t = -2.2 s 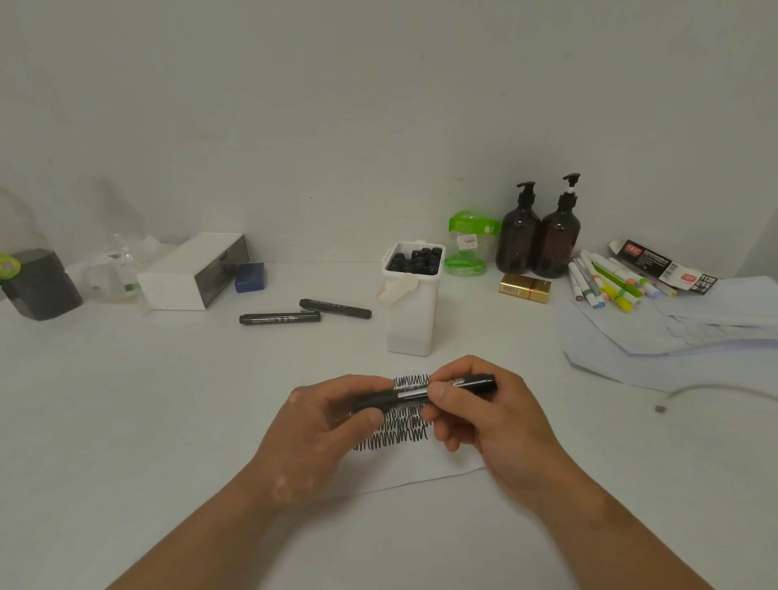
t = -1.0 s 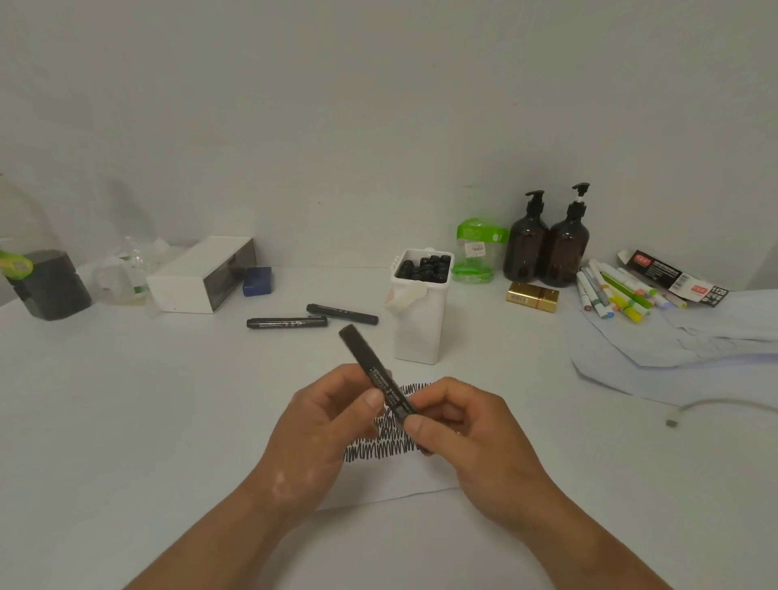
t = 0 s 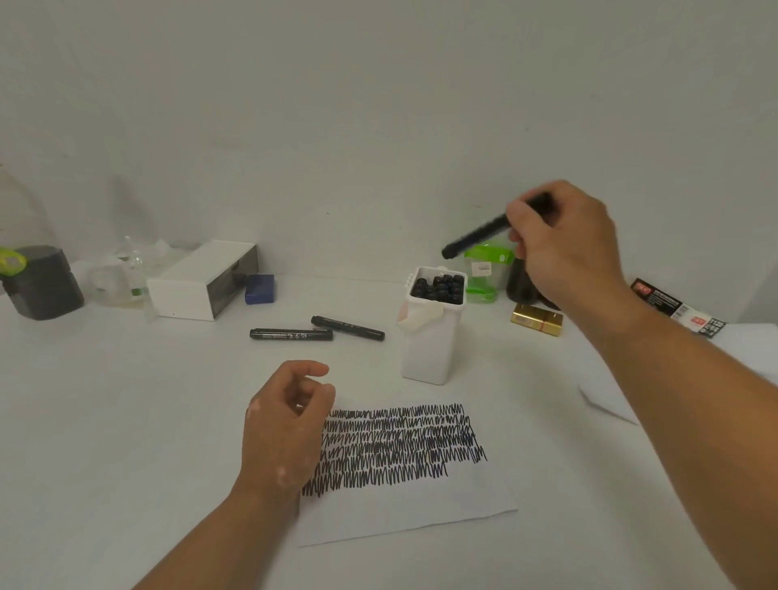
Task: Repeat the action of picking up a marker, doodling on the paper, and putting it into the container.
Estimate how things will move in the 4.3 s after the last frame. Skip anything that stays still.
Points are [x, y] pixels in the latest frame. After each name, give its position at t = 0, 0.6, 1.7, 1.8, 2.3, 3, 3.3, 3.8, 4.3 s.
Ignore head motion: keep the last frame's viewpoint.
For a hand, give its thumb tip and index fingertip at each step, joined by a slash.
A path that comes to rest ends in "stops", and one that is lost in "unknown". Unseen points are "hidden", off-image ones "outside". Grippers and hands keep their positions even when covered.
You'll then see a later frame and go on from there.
black marker: [496, 226] [434, 266] hidden hidden hidden hidden hidden hidden hidden
black marker: [292, 335] [292, 335] [292, 335] [292, 335] [306, 350] [421, 419] [436, 436] [461, 434] [469, 438]
left hand: [328, 387]/[329, 373] [330, 386]/[331, 375] [335, 370]/[343, 364] [318, 359]/[321, 338] [297, 349]/[302, 348] [405, 424]/[399, 401] [408, 450]/[423, 426] [461, 454]/[478, 414] [467, 451]/[456, 464]
right hand: [512, 199]/[509, 205] [433, 257]/[436, 234] [455, 438]/[459, 434] [458, 436]/[462, 433] [460, 431]/[462, 423] [450, 450]/[457, 425] [465, 436]/[465, 425] [443, 442]/[441, 433] [445, 438]/[451, 448]

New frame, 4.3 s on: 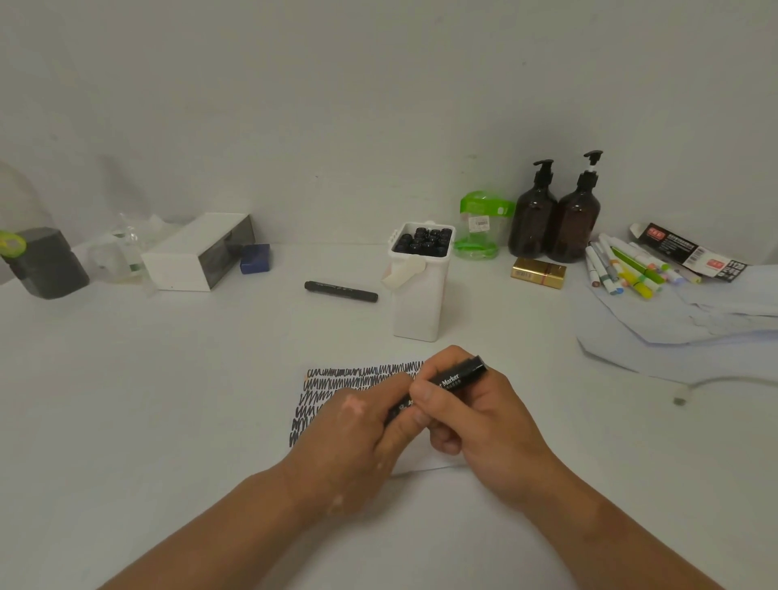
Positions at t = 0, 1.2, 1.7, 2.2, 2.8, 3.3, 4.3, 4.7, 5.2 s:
black marker: [438, 386] [474, 387] [472, 391] [477, 385] [504, 356] [474, 360] [423, 381] [410, 374] [380, 371]
left hand: [435, 397]/[428, 412] [415, 451]/[404, 389] [416, 451]/[405, 387] [416, 450]/[405, 388] [343, 388]/[368, 350] [376, 385]/[386, 368] [378, 362]/[372, 397] [383, 385]/[374, 364] [386, 373]/[400, 363]
right hand: [414, 386]/[421, 396] [439, 398]/[439, 398] [439, 404]/[437, 402] [445, 395]/[447, 402] [468, 357]/[471, 359] [479, 349]/[469, 355] [428, 375]/[440, 380] [443, 376]/[428, 376] [414, 396]/[409, 392]

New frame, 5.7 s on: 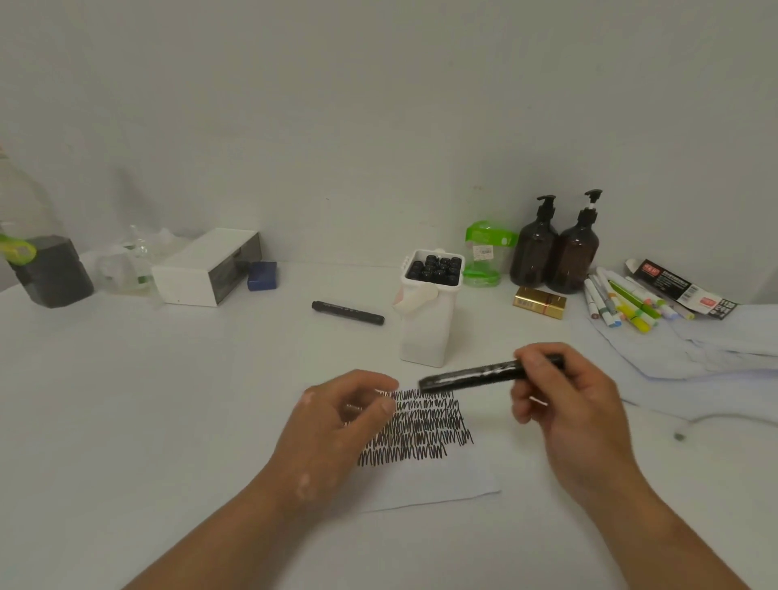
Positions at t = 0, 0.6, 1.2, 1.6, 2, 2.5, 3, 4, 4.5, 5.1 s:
black marker: [490, 373] [449, 214] [420, 250] [424, 244] [423, 252] hidden hidden hidden hidden hidden
black marker: [348, 313] [348, 313] [348, 313] [348, 313] [348, 313] [348, 313] [348, 313] [367, 344] [480, 407] [480, 435]
left hand: [392, 400]/[399, 385] [322, 361]/[325, 353] [336, 367]/[340, 362] [336, 367]/[340, 362] [336, 367]/[340, 362] [335, 367]/[339, 361] [335, 366]/[338, 361] [319, 358]/[323, 351] [455, 452]/[456, 418] [470, 440]/[466, 449]
right hand: [520, 354]/[515, 363] [450, 187]/[458, 186] [429, 224]/[432, 235] [439, 221]/[433, 220] [428, 225]/[425, 227] [426, 240]/[426, 245] [389, 220]/[389, 233] [363, 355]/[359, 338] [475, 422]/[470, 394] [457, 442]/[456, 433]

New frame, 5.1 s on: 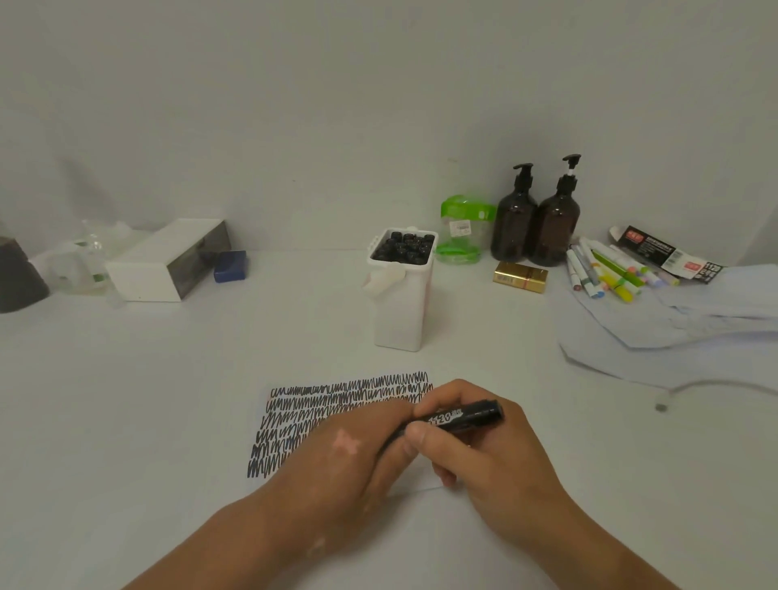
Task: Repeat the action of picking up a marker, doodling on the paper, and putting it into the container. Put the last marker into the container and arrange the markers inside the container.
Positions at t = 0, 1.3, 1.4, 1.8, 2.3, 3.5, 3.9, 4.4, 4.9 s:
black marker: [445, 422] [473, 411] [475, 409] [480, 406] [508, 383] [419, 413] [419, 409] [425, 409] [501, 360]
left hand: [430, 429]/[428, 439] [419, 468]/[406, 402] [419, 467]/[406, 402] [418, 467]/[405, 402] [378, 425]/[386, 373] [378, 384]/[379, 408] [376, 378]/[375, 409] [385, 382]/[380, 408] [391, 290]/[348, 252]
right hand: [414, 434]/[415, 423] [438, 426]/[438, 416] [439, 426]/[440, 418] [443, 423]/[446, 419] [461, 389]/[477, 397] [429, 424]/[423, 409] [428, 427]/[423, 411] [431, 423]/[428, 412] [506, 370]/[488, 357]

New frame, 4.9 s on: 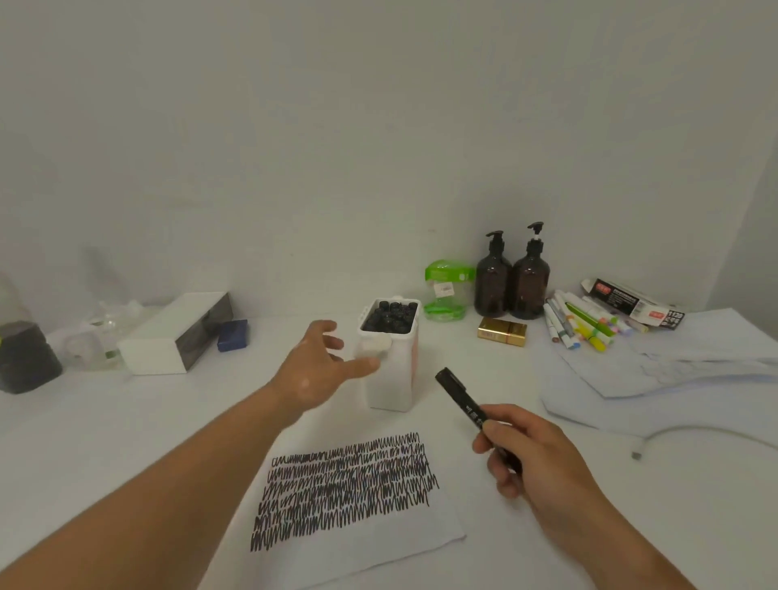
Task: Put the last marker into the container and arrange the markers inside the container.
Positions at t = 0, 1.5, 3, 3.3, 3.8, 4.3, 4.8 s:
black marker: [479, 420] [453, 397] [352, 343] [344, 348] [344, 345] [342, 298] [358, 383]
white plastic container: [391, 354] [358, 394] [358, 386] [360, 387] [357, 385] [348, 377] [353, 380]
left hand: [379, 358]/[340, 323] [376, 455]/[330, 346] [375, 446]/[328, 339] [377, 444]/[332, 338] [379, 441]/[333, 336] [371, 435]/[322, 334] [373, 437]/[329, 335]
right hand: [485, 428]/[468, 417] [442, 405]/[439, 388] [352, 312]/[344, 321] [337, 329]/[331, 333] [341, 322]/[332, 328] [335, 273]/[335, 277] [366, 365]/[357, 358]

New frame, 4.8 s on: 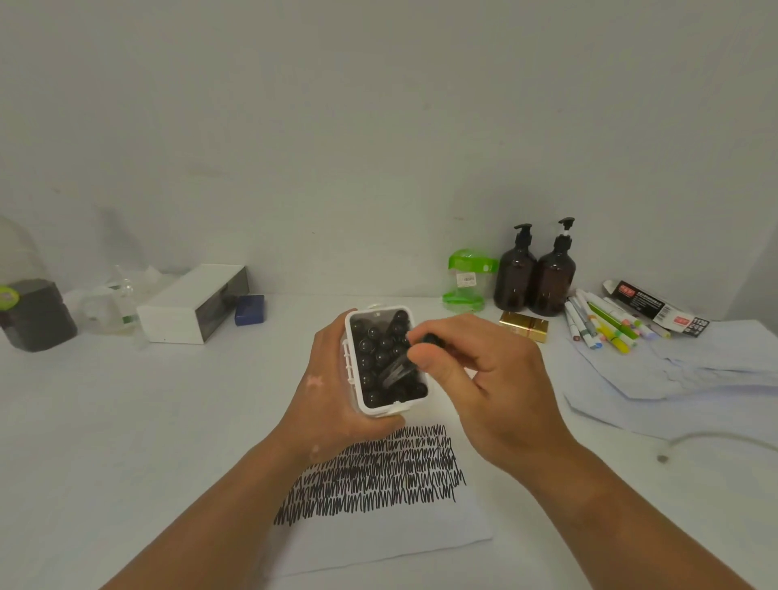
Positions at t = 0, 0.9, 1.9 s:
black marker: [407, 362] [379, 374] hidden
white plastic container: [384, 361] [379, 357] [399, 342]
left hand: [404, 420]/[367, 314] [406, 410]/[365, 310] [413, 353]/[396, 293]
right hand: [419, 345]/[405, 338] [371, 376]/[365, 359] [419, 294]/[406, 325]

